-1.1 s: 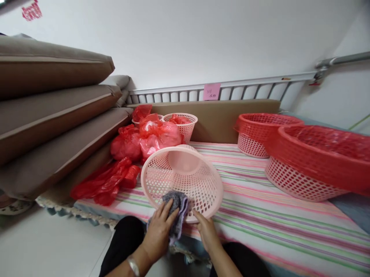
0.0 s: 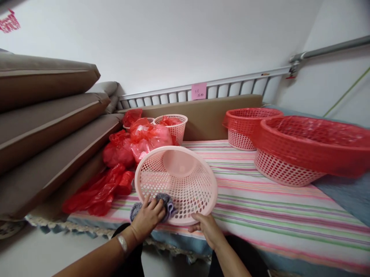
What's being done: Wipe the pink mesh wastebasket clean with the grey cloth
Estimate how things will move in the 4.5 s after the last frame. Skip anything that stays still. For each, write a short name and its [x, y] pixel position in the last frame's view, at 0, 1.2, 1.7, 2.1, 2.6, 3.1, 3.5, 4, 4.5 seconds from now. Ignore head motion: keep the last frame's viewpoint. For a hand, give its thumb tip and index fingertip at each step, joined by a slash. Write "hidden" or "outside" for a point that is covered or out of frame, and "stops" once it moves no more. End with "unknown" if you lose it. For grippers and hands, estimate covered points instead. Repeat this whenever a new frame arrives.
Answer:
pink mesh wastebasket: [176, 185] [182, 181] [172, 189] [179, 185] [169, 194] [162, 225] [169, 215] [166, 205] [168, 205]
grey cloth with purple trim: [158, 207] [174, 213] [149, 213] [171, 216] [145, 221] outside [170, 273] [138, 248] [171, 266]
left hand: [164, 215]/[167, 208] [183, 222]/[181, 218] [157, 223]/[157, 219] [181, 227]/[178, 225] [154, 229]/[152, 227] outside outside [133, 274]/[135, 263] outside/[169, 275]
right hand: [192, 213]/[190, 206] [191, 210]/[188, 204] [188, 213]/[188, 215] [186, 214]/[185, 210] [187, 214]/[187, 217] [204, 229]/[203, 208] [211, 231]/[229, 198] [210, 211]/[218, 177] [212, 225]/[222, 186]

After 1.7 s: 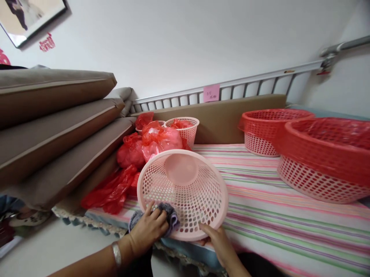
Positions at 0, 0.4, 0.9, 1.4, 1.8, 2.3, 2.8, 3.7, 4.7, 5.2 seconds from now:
pink mesh wastebasket: [183, 194] [190, 190] [180, 199] [173, 231] [181, 221] [177, 210] [179, 210] [175, 210] [177, 217] [172, 224]
grey cloth with purple trim: [160, 216] [182, 222] [156, 224] outside [186, 276] [154, 246] [188, 268] [157, 249] [158, 262] outside
left hand: [167, 227]/[167, 223] [192, 235]/[189, 232] [164, 234]/[162, 231] outside outside outside/[146, 267] outside [147, 269]/[157, 259] outside/[155, 270] outside
right hand: [199, 221]/[199, 223] [198, 222]/[196, 217] [199, 222]/[199, 225] [220, 241]/[217, 218] [227, 244]/[248, 209] [226, 221]/[234, 184] [228, 237]/[239, 195] [223, 235]/[237, 192] [224, 232]/[237, 195] [225, 250]/[238, 201]

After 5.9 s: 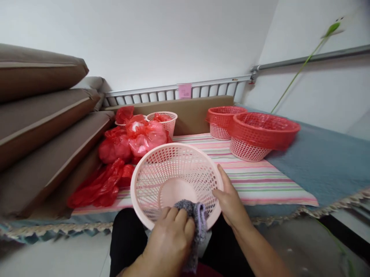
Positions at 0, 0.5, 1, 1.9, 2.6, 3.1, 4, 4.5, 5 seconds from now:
pink mesh wastebasket: [177, 189] [175, 192] [176, 189] [174, 196] [195, 212] [200, 206] stops
grey cloth with purple trim: [193, 222] [146, 211] [181, 224] [171, 192] [171, 192] [177, 195] [186, 195] [179, 182] hidden
left hand: [193, 234]/[193, 227] [138, 213]/[149, 207] [174, 239]/[181, 220] [157, 174]/[157, 155] [155, 193]/[158, 166] [154, 200]/[156, 173] [158, 204]/[159, 176] [158, 200]/[158, 173] [157, 202]/[155, 177]
right hand: [211, 188]/[218, 164] [210, 186]/[213, 161] [211, 188]/[217, 165] [211, 188]/[215, 165] [225, 197]/[217, 178] [176, 209]/[172, 186] [184, 205]/[181, 192] [173, 185]/[171, 183] unknown

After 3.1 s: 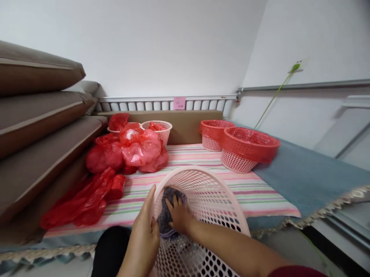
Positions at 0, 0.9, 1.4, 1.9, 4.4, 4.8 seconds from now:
grey cloth with purple trim: [171, 210] [181, 210] [174, 194] hidden [177, 218] [171, 216]
left hand: [151, 217]/[153, 186] [154, 221]/[157, 190] [154, 217]/[156, 186] [153, 219]/[152, 190] [149, 226]/[148, 192] [150, 221]/[150, 192]
right hand: [170, 225]/[165, 199] [178, 220]/[175, 206] [167, 198]/[165, 196] unknown

